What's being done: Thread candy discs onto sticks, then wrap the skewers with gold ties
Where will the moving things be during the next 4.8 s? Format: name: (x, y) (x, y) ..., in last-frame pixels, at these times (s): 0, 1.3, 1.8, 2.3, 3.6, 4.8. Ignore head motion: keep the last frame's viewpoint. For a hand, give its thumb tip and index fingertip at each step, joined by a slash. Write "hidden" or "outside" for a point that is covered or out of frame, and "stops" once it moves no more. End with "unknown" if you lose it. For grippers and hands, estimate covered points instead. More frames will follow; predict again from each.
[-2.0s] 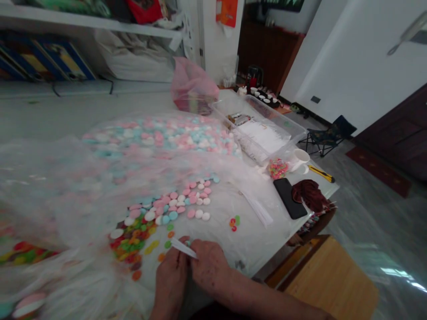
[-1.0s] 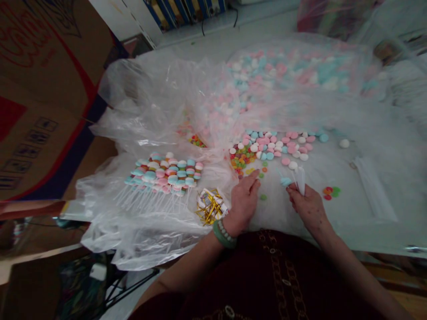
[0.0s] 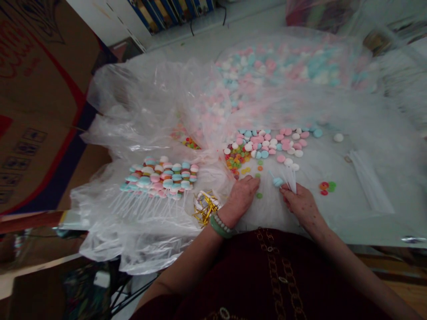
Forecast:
bundle of white sticks: (291, 180) hidden (332, 179) (329, 179) (327, 178) hidden
candy skewer on a white stick: (278, 182) hidden (311, 173) (310, 172) (308, 171) hidden
orange gummy disc: (258, 176) hidden (310, 166) (308, 166) (307, 164) hidden
white candy disc: (288, 163) (288, 163) (299, 160) (277, 181) hidden (281, 160)
pink candy disc: (281, 158) (281, 158) (281, 158) (281, 158) (287, 152) hidden
left hand: (257, 185)/(259, 186) (260, 197)/(261, 196) (288, 171)/(294, 165) (269, 186)/(268, 187) (286, 162)/(289, 152) (271, 164)/(270, 156)

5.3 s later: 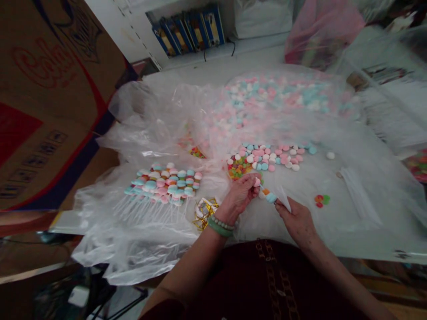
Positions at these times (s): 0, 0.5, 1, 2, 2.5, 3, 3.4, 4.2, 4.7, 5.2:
bundle of white sticks: (284, 200) (281, 200) (283, 198) (280, 196) (280, 194) (298, 192) (297, 193) (284, 198) (296, 194) (315, 190)
candy skewer on a white stick: (270, 196) (270, 198) (272, 198) (269, 197) (273, 196) (282, 192) (282, 193) (271, 199) (279, 191) (296, 186)
orange gummy disc: (266, 191) (266, 193) (268, 195) hidden hidden (281, 189) (281, 191) (269, 197) hidden hidden
white candy disc: (256, 182) (258, 184) (263, 187) hidden hidden (278, 185) (278, 186) (265, 193) (275, 185) (294, 179)
pink candy disc: (258, 182) (259, 184) hidden hidden hidden (279, 188) (279, 189) (267, 194) (277, 188) (294, 182)
green gummy disc: hidden hidden hidden (259, 177) (259, 177) (259, 177) (261, 174) (260, 182) (274, 178) (297, 171)
left hand: (259, 178)/(260, 178) (259, 179)/(262, 179) (267, 187)/(270, 192) (266, 185)/(271, 187) (270, 188)/(276, 190) (256, 189)/(257, 189) (265, 185)/(265, 185) (260, 180)/(258, 187) (270, 177)/(269, 184) (268, 166)/(269, 166)
right hand: (277, 205)/(274, 208) (277, 205)/(273, 207) (278, 203)/(277, 210) (273, 201)/(271, 208) (274, 200)/(274, 207) (287, 198)/(287, 205) (286, 199)/(285, 205) (278, 205)/(275, 209) (284, 197)/(285, 206) (298, 194)/(300, 202)

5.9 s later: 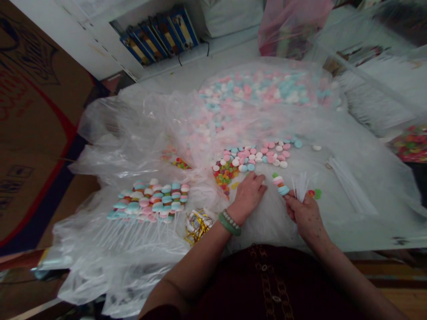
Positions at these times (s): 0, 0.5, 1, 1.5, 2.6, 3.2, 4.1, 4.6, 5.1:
bundle of white sticks: (300, 188) (299, 189) (296, 188) (289, 194) (270, 205) (267, 203) (261, 205) (268, 205) (260, 211)
candy skewer on a white stick: (282, 187) (280, 187) (278, 188) (273, 192) (257, 204) (256, 200) (247, 204) (250, 204) (243, 210)
white candy disc: (278, 180) (276, 181) (274, 181) (268, 187) (252, 199) (253, 196) hidden hidden hidden
pink candy disc: (280, 183) (278, 184) (276, 184) (270, 189) hidden hidden hidden hidden hidden
green gummy disc: (275, 176) (273, 176) (271, 177) (263, 182) (241, 198) hidden hidden hidden hidden
white candy disc: (262, 182) (258, 197) (255, 194) (252, 191) (242, 190) (246, 189) (241, 191) (245, 194) (235, 199)
left hand: (264, 185)/(266, 180) (258, 199)/(262, 196) (258, 204)/(266, 193) (255, 194)/(257, 186) (242, 187)/(243, 185) (248, 189)/(252, 189) (239, 187)/(241, 190) (240, 190)/(245, 192) (233, 193)/(240, 193)
right hand: (284, 194)/(289, 201) (282, 195)/(286, 201) (281, 196)/(287, 202) (278, 201)/(278, 204) (267, 211)/(266, 216) (264, 206)/(266, 214) (256, 213)/(257, 216) (257, 213)/(260, 213) (247, 222)/(252, 222)

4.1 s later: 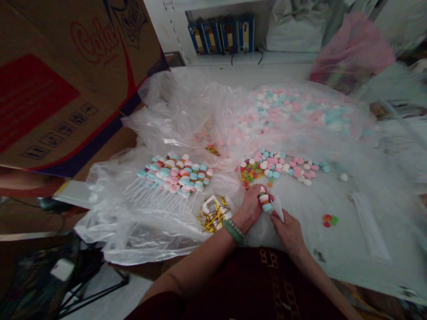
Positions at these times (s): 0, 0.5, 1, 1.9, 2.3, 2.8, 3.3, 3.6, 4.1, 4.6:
bundle of white sticks: (278, 210) (283, 212) (278, 214) (202, 207) (253, 212) (298, 199) (314, 201) (311, 201) stops
candy skewer on a white stick: (266, 204) (267, 206) (261, 208) (178, 197) (191, 189) hidden hidden hidden hidden hidden
white skewer stick: hidden hidden hidden hidden hidden (281, 219) (300, 214) (297, 211) (296, 212) (298, 214)
white candy disc: (262, 191) (263, 195) (256, 197) hidden hidden hidden hidden hidden hidden hidden
left hand: (263, 186)/(264, 190) (262, 190)/(265, 193) (257, 189)/(262, 191) (175, 207)/(178, 216) (246, 212)/(241, 216) (271, 192)/(265, 197) (279, 193)/(279, 193) (256, 200)/(260, 198) (262, 206)/(262, 205) (273, 205)/(276, 200)
right hand: (273, 214)/(270, 218) (272, 215)/(272, 218) (263, 219)/(266, 222) (193, 219)/(200, 231) (244, 229)/(247, 246) (283, 207)/(278, 211) (296, 204)/(297, 208) (294, 206)/(295, 209) stops

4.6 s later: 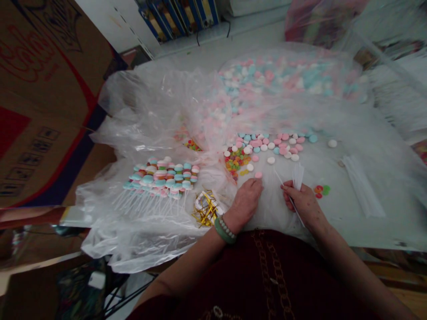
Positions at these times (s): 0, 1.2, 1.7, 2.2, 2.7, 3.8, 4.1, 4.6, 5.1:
bundle of white sticks: (298, 179) (274, 190) (275, 191) (274, 190) (272, 192) (269, 186) (282, 186) (276, 190) (279, 190)
white skewer stick: (288, 193) (262, 190) (263, 191) (263, 191) (264, 192) (265, 190) (273, 189) (269, 194) (270, 193)
blue candy disc: hidden (252, 179) (253, 181) (252, 180) (257, 183) (267, 184) (270, 185) (265, 190) (266, 190)
left hand: (261, 189)/(265, 183) (250, 179)/(251, 175) (252, 179)/(258, 174) (250, 178)/(253, 173) (258, 182)/(262, 178) (264, 185)/(271, 187) (248, 189)/(251, 182) (246, 194)/(246, 197) (253, 197)/(255, 197)
right hand: (282, 186)/(284, 189) (268, 197)/(264, 197) (270, 197)/(266, 198) (269, 198)/(265, 197) (270, 197)/(271, 204) (267, 191)/(264, 197) (274, 191)/(274, 197) (271, 196)/(270, 199) (273, 197)/(271, 197)

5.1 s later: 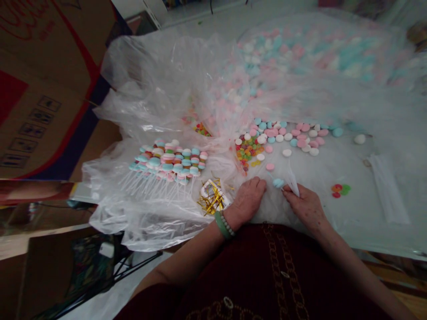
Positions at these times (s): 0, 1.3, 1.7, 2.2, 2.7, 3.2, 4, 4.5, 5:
bundle of white sticks: (293, 184) (302, 184) (309, 180) (317, 175) (304, 180) (292, 184) (288, 187) (288, 185) (286, 177)
white skewer stick: (282, 187) (288, 181) (293, 179) (299, 176) (289, 179) (279, 183) (279, 186) (279, 186) (280, 181)
blue candy disc: (278, 183) (286, 178) (291, 175) (297, 172) (288, 177) (278, 182) (278, 185) (279, 185) (278, 178)
green gummy disc: (264, 185) (282, 172) (287, 170) (294, 166) (284, 172) (274, 177) (274, 180) (274, 180) hidden
white candy disc: (260, 156) (260, 157) (264, 159) (266, 163) (268, 166) (261, 166) (263, 169) (269, 172) (273, 173)
left hand: (264, 189)/(265, 189) (258, 162)/(259, 159) (266, 159)/(269, 161) (275, 176)/(280, 167) (270, 169)/(273, 162) (265, 166)/(267, 162) (269, 168)/(271, 166) (273, 171)/(277, 171) (277, 172)/(281, 177)

